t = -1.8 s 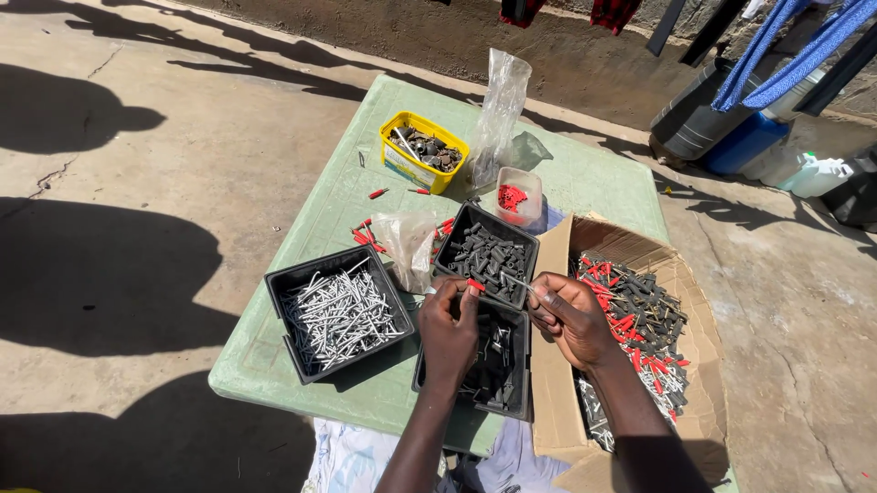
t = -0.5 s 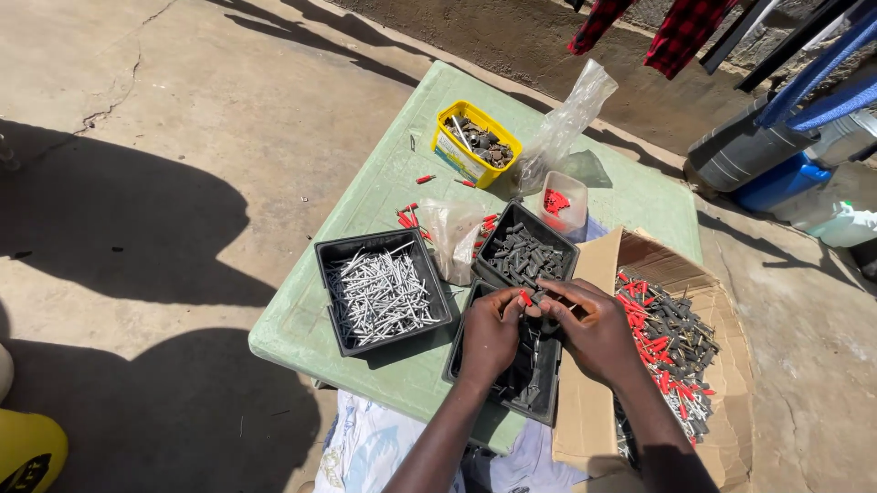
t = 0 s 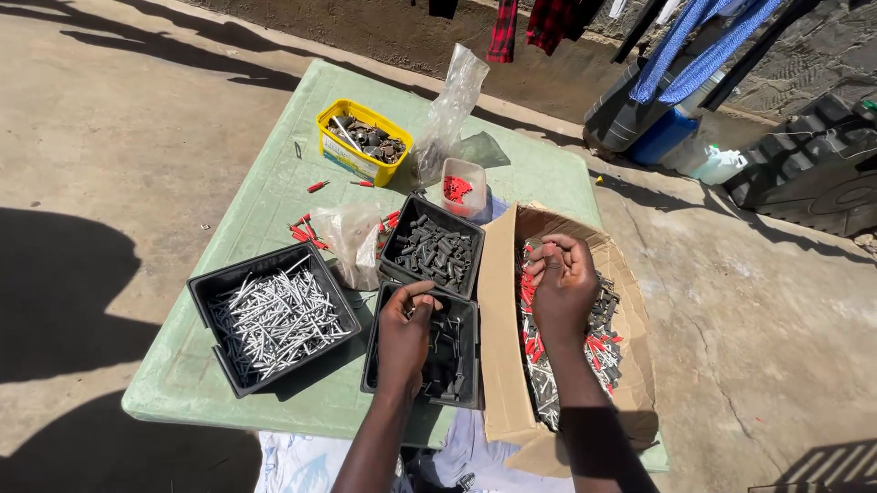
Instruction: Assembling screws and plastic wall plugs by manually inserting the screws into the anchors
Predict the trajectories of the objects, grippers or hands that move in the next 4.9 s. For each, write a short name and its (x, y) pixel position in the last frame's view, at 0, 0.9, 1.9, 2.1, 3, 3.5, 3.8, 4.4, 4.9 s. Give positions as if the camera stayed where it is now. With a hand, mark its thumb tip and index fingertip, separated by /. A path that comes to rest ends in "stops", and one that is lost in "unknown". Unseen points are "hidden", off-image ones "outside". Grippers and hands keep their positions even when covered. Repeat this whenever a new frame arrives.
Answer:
bunch of black wall plugs: hidden hidden hidden hidden (437, 300) (435, 308) (453, 303) (438, 298) (459, 271)
left hand: (423, 299)/(432, 285) (414, 290)/(431, 265) (442, 356)/(440, 329) (444, 330)/(447, 312) (430, 307)/(437, 284) (428, 307)/(436, 291) (437, 311)/(446, 282) (421, 303)/(404, 256) (380, 288)/(375, 255)
right hand: (552, 245)/(544, 243) (444, 316)/(447, 308) (475, 271)/(473, 258) (473, 271)/(470, 261) (455, 298)/(443, 274) (449, 309)/(438, 296) (445, 307)/(445, 297) (445, 311)/(441, 291) (451, 277)/(450, 263)

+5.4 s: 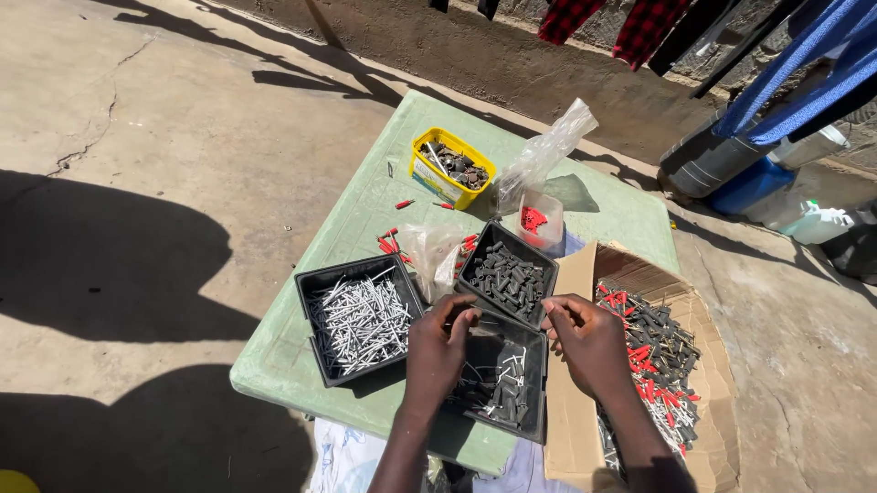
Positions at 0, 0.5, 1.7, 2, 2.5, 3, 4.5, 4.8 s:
bunch of black wall plugs: hidden hidden (511, 341) (517, 337) (533, 326) (520, 343) hidden hidden
left hand: (470, 308)/(476, 294) (503, 399)/(501, 363) (500, 328)/(506, 323) (496, 324)/(506, 320) (516, 333)/(515, 297) (528, 350)/(517, 287) (504, 350)/(516, 339) (520, 413)/(524, 377)
right hand: (549, 309)/(540, 308) (545, 329)/(537, 333) (511, 363)/(523, 338) (524, 346)/(529, 335) (538, 335)/(539, 325) (536, 345)/(526, 330) (561, 308)/(560, 304) (562, 305)/(561, 305)

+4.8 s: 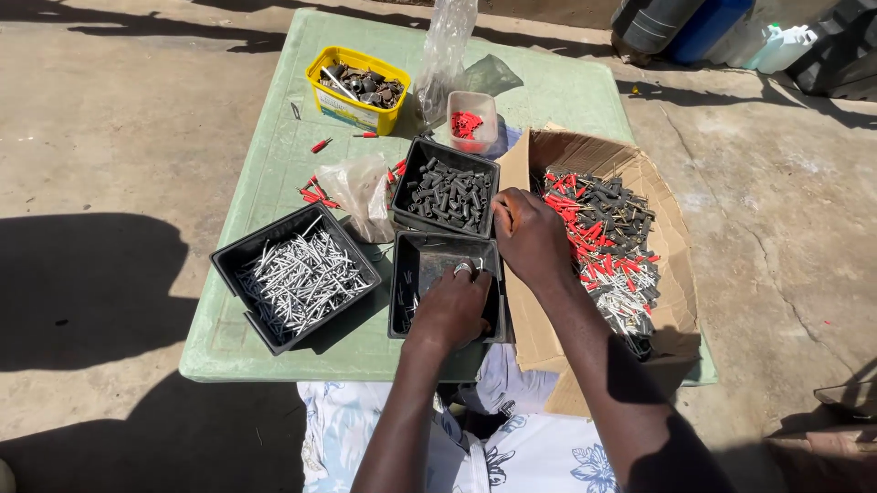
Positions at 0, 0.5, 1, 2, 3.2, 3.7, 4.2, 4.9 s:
handful of black wall plugs and screws: hidden hidden (459, 268) hidden hidden (443, 264) (435, 260) (437, 256)
left hand: (487, 322)/(485, 286) (470, 306)/(490, 294) (465, 272)/(471, 264) (485, 319)/(471, 291) (487, 315)/(500, 289) (453, 252)/(453, 252) (429, 242)/(438, 242) (427, 242)/(432, 238)
right hand: (497, 206)/(496, 206) (496, 206)/(494, 209) (497, 207)/(494, 211) (491, 210)/(489, 209) (490, 212)/(490, 215) (476, 237)/(468, 239) (434, 270)/(430, 251) (453, 255)/(448, 251)

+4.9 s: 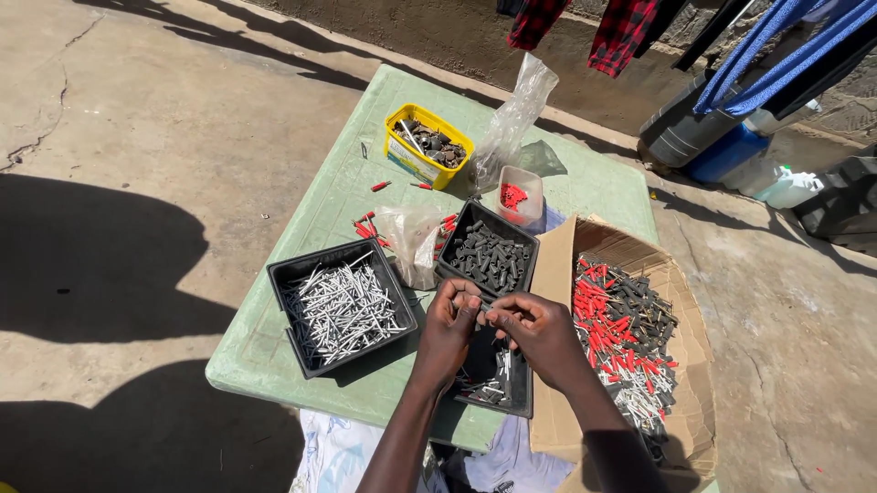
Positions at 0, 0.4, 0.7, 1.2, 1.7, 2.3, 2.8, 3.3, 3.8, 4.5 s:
handful of black wall plugs and screws: (480, 311) (461, 308) (470, 311) (491, 314) (500, 302) (498, 304) (500, 306) (502, 304) (493, 309) (489, 311)
left hand: (474, 296)/(478, 292) (474, 294)/(480, 300) (487, 297)/(491, 305) (480, 294)/(502, 302) (480, 297)/(504, 301) (490, 303)/(498, 301) (487, 304)/(503, 304) (490, 302)/(501, 300) (493, 305)/(495, 304) (486, 309)/(490, 310)
right hand: (495, 313)/(489, 308) (513, 306)/(507, 298) (502, 306)/(496, 302) (507, 300)/(496, 297) (514, 295)/(499, 285) (510, 301)/(516, 301) (509, 298)/(512, 303) (515, 301)/(518, 304) (508, 306)/(510, 311) (497, 306)/(500, 313)

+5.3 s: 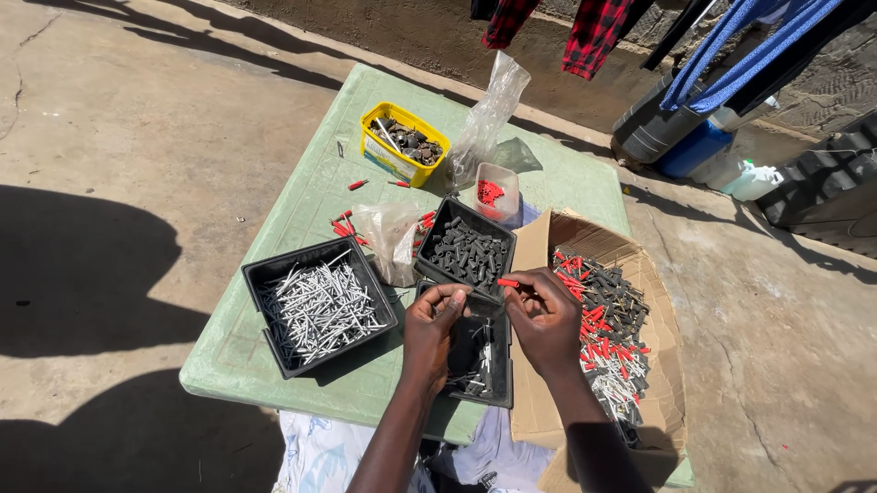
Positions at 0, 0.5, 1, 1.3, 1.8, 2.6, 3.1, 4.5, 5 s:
handful of black wall plugs and screws: hidden hidden (464, 301) (475, 310) (490, 298) (484, 302) (486, 302) hidden hidden
red wall plug: (508, 283) (554, 257) hidden hidden hidden hidden hidden hidden hidden
left hand: (463, 290)/(471, 290) (453, 293)/(465, 297) (478, 310)/(469, 273) (474, 318)/(461, 255) (484, 304)/(490, 292) (482, 305)/(481, 292) (484, 305)/(486, 298) (468, 297)/(484, 297) (475, 301)/(492, 308)
right hand: (508, 288)/(502, 278) (562, 275)/(564, 263) (492, 297)/(491, 281) (475, 317)/(466, 299) (502, 303)/(495, 292) (490, 300)/(486, 291) (490, 310)/(484, 300) (482, 315)/(471, 291) (486, 322)/(478, 296)

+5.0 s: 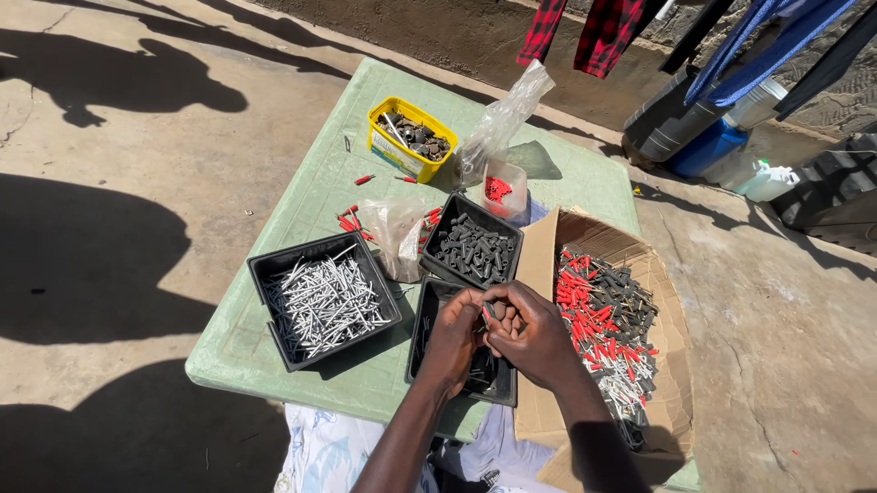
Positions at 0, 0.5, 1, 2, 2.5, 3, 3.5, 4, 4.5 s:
left hand: (480, 300)/(497, 308) (484, 303)/(490, 304) (493, 321)/(491, 303) (475, 300)/(475, 297) (473, 304)/(475, 296) (470, 353)/(479, 338) (491, 340)/(497, 335) (484, 332)/(486, 297) (461, 294)/(470, 275)
right hand: (491, 321)/(484, 295) (491, 323)/(482, 299) (500, 313)/(484, 293) (487, 303)/(480, 298) (618, 305)/(614, 307) (489, 287)/(481, 286) (488, 295)/(489, 296) (493, 290)/(491, 295) (484, 300)/(483, 309)

